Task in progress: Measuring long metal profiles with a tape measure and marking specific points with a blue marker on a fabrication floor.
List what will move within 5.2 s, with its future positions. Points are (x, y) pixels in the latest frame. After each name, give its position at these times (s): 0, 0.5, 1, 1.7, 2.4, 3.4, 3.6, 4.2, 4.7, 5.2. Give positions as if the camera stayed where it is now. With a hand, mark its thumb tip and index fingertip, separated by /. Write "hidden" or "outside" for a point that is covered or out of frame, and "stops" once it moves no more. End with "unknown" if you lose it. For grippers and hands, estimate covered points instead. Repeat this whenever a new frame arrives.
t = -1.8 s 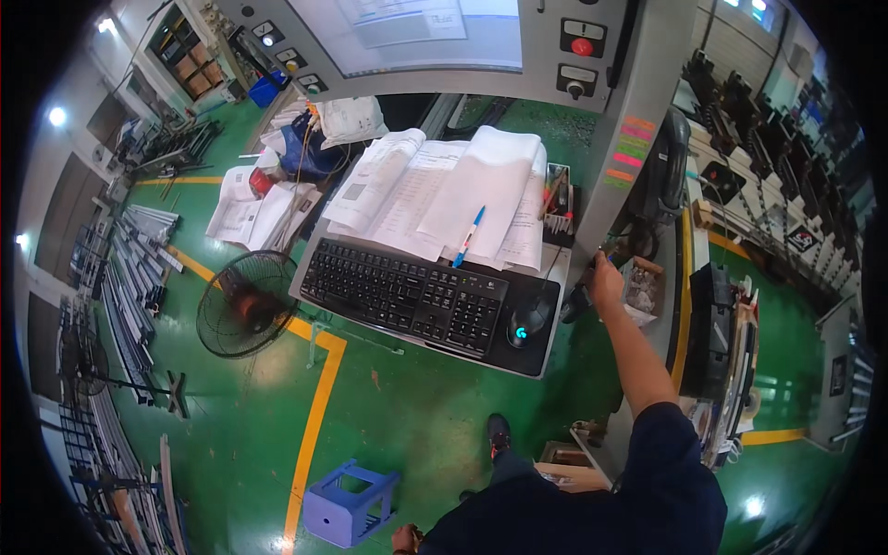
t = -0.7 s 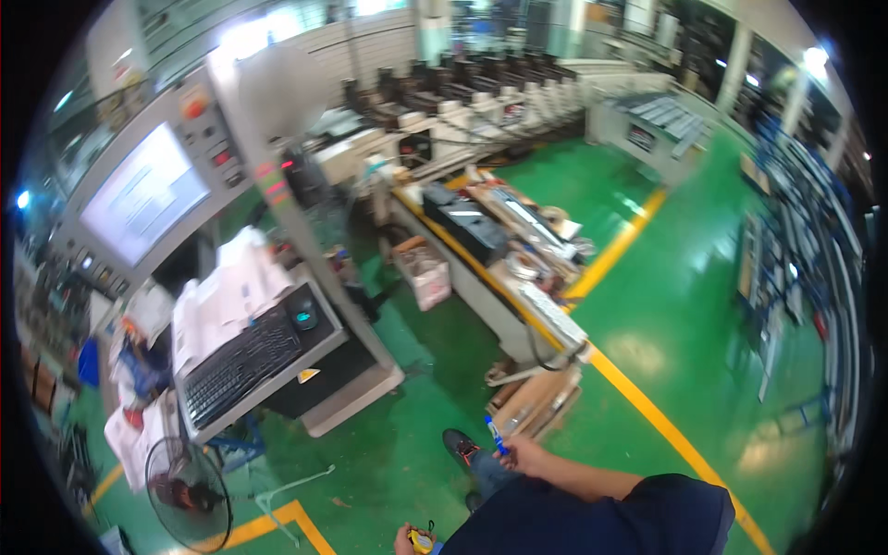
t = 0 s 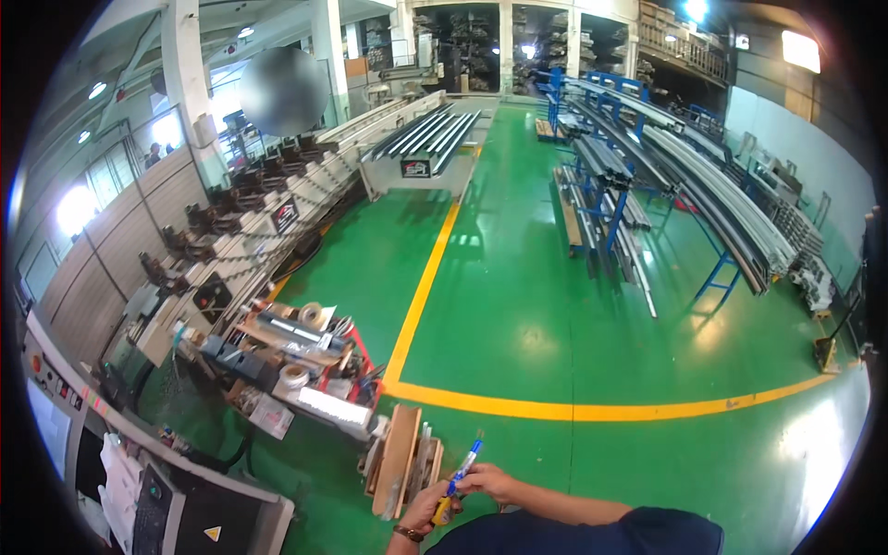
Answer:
blue marker: (465, 465) (582, 374) (569, 266) (562, 143) (521, 99) (529, 118) (521, 113) (517, 110) (512, 102) (494, 100)
yellow tape measure: (443, 511) (554, 408) (547, 289) (506, 225) hidden hidden hidden (485, 144) (485, 141) (485, 137)
left hand: (444, 482)/(457, 490) (571, 384)/(571, 400) (557, 272)/(559, 285) (507, 216)/(510, 224) (489, 233)/(488, 238) (493, 179)/(494, 184) (495, 176)/(496, 181) (486, 142)/(486, 144) (491, 150)/(491, 157) (485, 143)/(486, 148)
right hand: (458, 480)/(452, 477) (577, 371)/(575, 380) (567, 262)/(563, 270) (560, 141)/(559, 144) (522, 98)/(517, 98) (528, 117)/(527, 119) (520, 112)/(519, 113) (517, 109)/(517, 110) (511, 102)/(511, 103) (493, 98)/(492, 100)

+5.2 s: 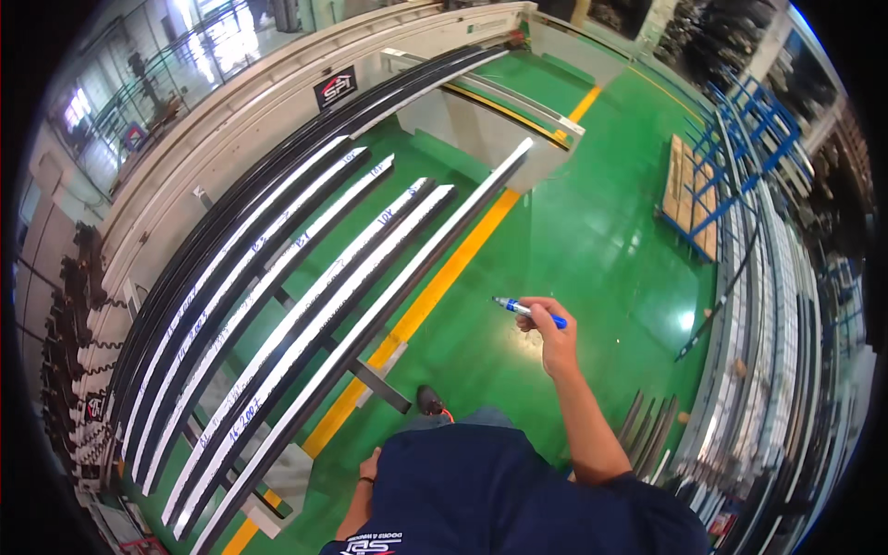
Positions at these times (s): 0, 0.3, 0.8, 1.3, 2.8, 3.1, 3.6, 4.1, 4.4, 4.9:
blue marker: (531, 311) (483, 245) (441, 202) (436, 203) (443, 195) (446, 197) (414, 249) (400, 263) (407, 264) (406, 259)
yellow tape measure: (362, 470) (375, 451) (396, 441) (419, 429) hidden hidden (399, 353) (400, 318) (407, 323) (407, 315)
left hand: (380, 446)/(378, 457) (357, 425)/(370, 438) (426, 452)/(440, 466) (402, 414)/(420, 430) (404, 422)/(423, 442) (401, 408)/(418, 427) (383, 331)/(396, 344) (387, 295)/(401, 306) (397, 295)/(408, 307) (396, 285)/(410, 298)
right hand: (533, 302)/(526, 295) (481, 237)/(479, 236) (434, 203)/(434, 203) (430, 204)/(432, 203) (438, 195)/(440, 195) (439, 198)/(439, 200) (407, 241)/(413, 248) (390, 255)/(397, 263) (396, 256)/(402, 262) (395, 252)/(402, 258)

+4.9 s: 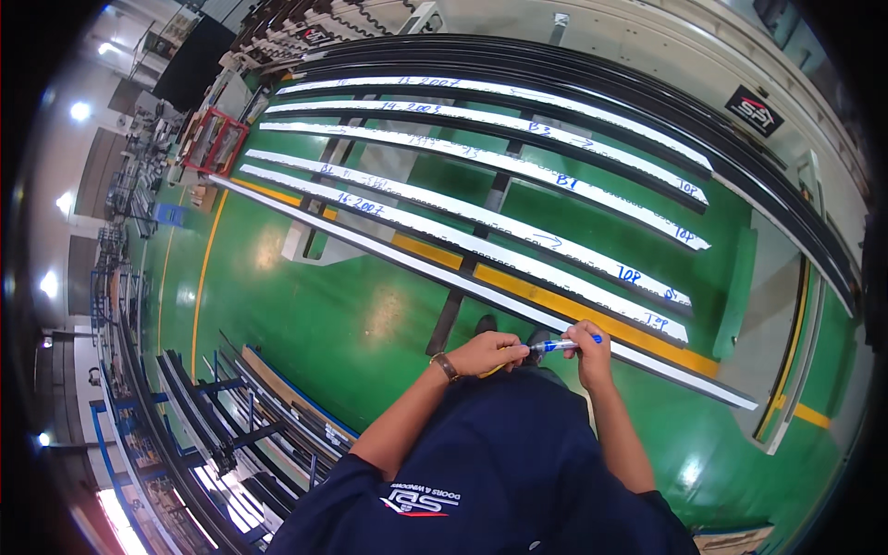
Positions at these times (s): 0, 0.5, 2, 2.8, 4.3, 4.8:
blue marker: (566, 344) (557, 363) (581, 342) (590, 342) stops
left hand: (526, 349)/(518, 364) (529, 362)/(520, 373) (477, 344)/(470, 355) (441, 371)/(436, 377) stops
right hand: (572, 329)/(568, 337) (555, 368)/(553, 357) (581, 341)/(577, 353) (596, 338)/(584, 348) stops

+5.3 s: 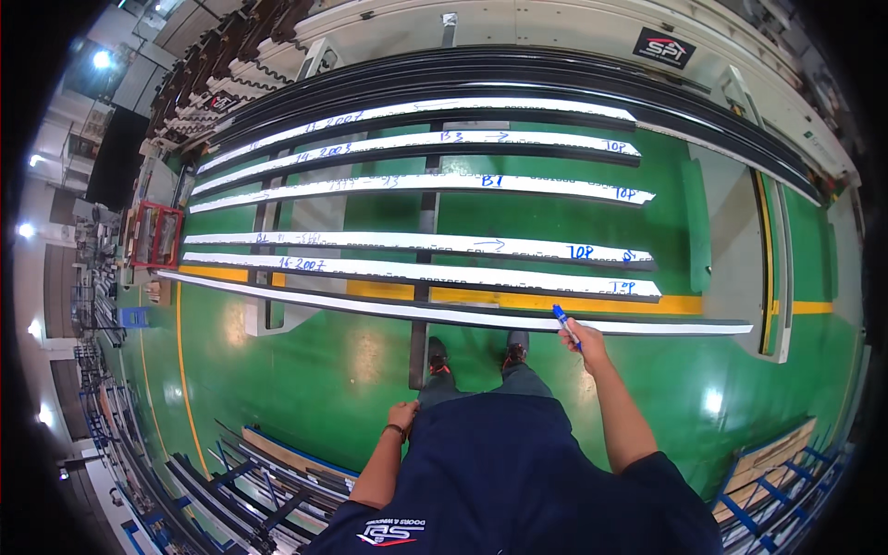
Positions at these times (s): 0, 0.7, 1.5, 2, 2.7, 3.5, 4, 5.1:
blue marker: (568, 327) (444, 367) (407, 345) (441, 337) (463, 338) (405, 159) (431, 131) (432, 128)
left hand: (416, 401)/(417, 409) (321, 386)/(324, 391) (326, 438)/(329, 437) (320, 425)/(321, 419) (290, 368)/(288, 361) (286, 157)/(282, 142) (299, 151)/(302, 134) (300, 150)/(301, 135)
right hand: (571, 320)/(563, 332) (430, 367)/(435, 374) (395, 350)/(402, 355) (425, 343)/(432, 351) (449, 341)/(452, 352) (391, 161)/(394, 170) (416, 114)/(429, 129) (412, 117)/(421, 125)

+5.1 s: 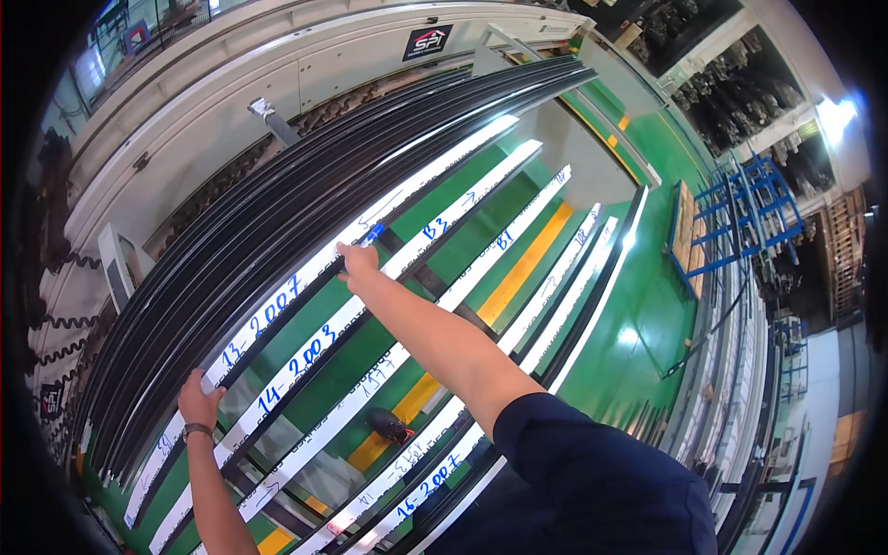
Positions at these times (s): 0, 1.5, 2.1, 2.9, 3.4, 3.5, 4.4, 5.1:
blue marker: (369, 239) (490, 348) (462, 366) (435, 352) (479, 392) (478, 388) (484, 384) (474, 390)
white-faced metal profile marked B1, 14 and TOP S: (413, 454) (411, 452) (405, 450) (384, 430) (382, 439) stops
left hand: (219, 394)/(201, 374) (372, 502)/(339, 492) (357, 510)/(337, 504) (322, 497)/(304, 489) (378, 498)/(347, 496) (406, 501)/(377, 496) (418, 506)/(391, 499) (413, 512)/(385, 508)
right hand: (336, 243)/(347, 245) (488, 375)/(491, 352) (482, 377)/(471, 361) (456, 360)/(449, 346) (480, 400)/(486, 388) (481, 400)/(490, 389) (488, 408)/(494, 387) (482, 411)/(485, 394)

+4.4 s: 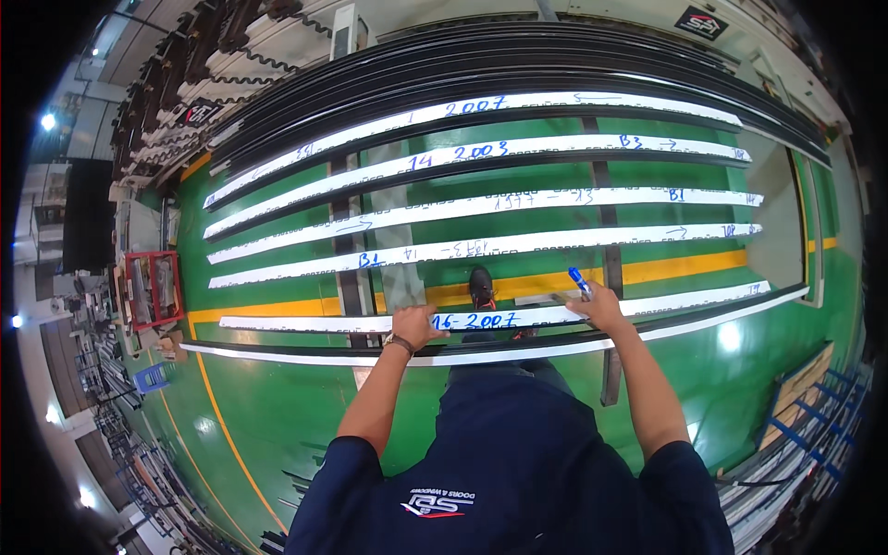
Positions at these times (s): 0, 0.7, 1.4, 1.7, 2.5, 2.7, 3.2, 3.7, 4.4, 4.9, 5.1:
blue marker: (581, 286) (570, 285) (575, 280) (590, 266) (594, 155) (589, 153) (586, 148) (589, 153) (618, 174) (613, 278) (603, 283)
white-faced metal profile marked 14-2003 B3: (493, 148) (493, 148) (493, 148) (493, 148) (493, 149) (495, 146) (490, 142) (492, 145) (508, 156) (502, 273) (500, 275)
left hand: (447, 335)/(434, 314) (438, 338)/(423, 317) (434, 311)/(426, 291) (400, 247)/(392, 238) (395, 195)/(377, 166) (394, 194)/(376, 166) (389, 192)/(373, 164) (387, 196)/(369, 167) (363, 206)/(346, 183) (370, 303)/(358, 279) (374, 304)/(363, 280)
right hand: (569, 304)/(586, 297) (562, 305)/(575, 298) (567, 295)/(582, 291) (578, 273)/(591, 274) (572, 154)/(579, 162) (565, 152)/(571, 161) (563, 146)/(569, 154) (563, 148)/(571, 156) (589, 154)/(593, 161) (583, 264)/(588, 271) (577, 266)/(580, 273)

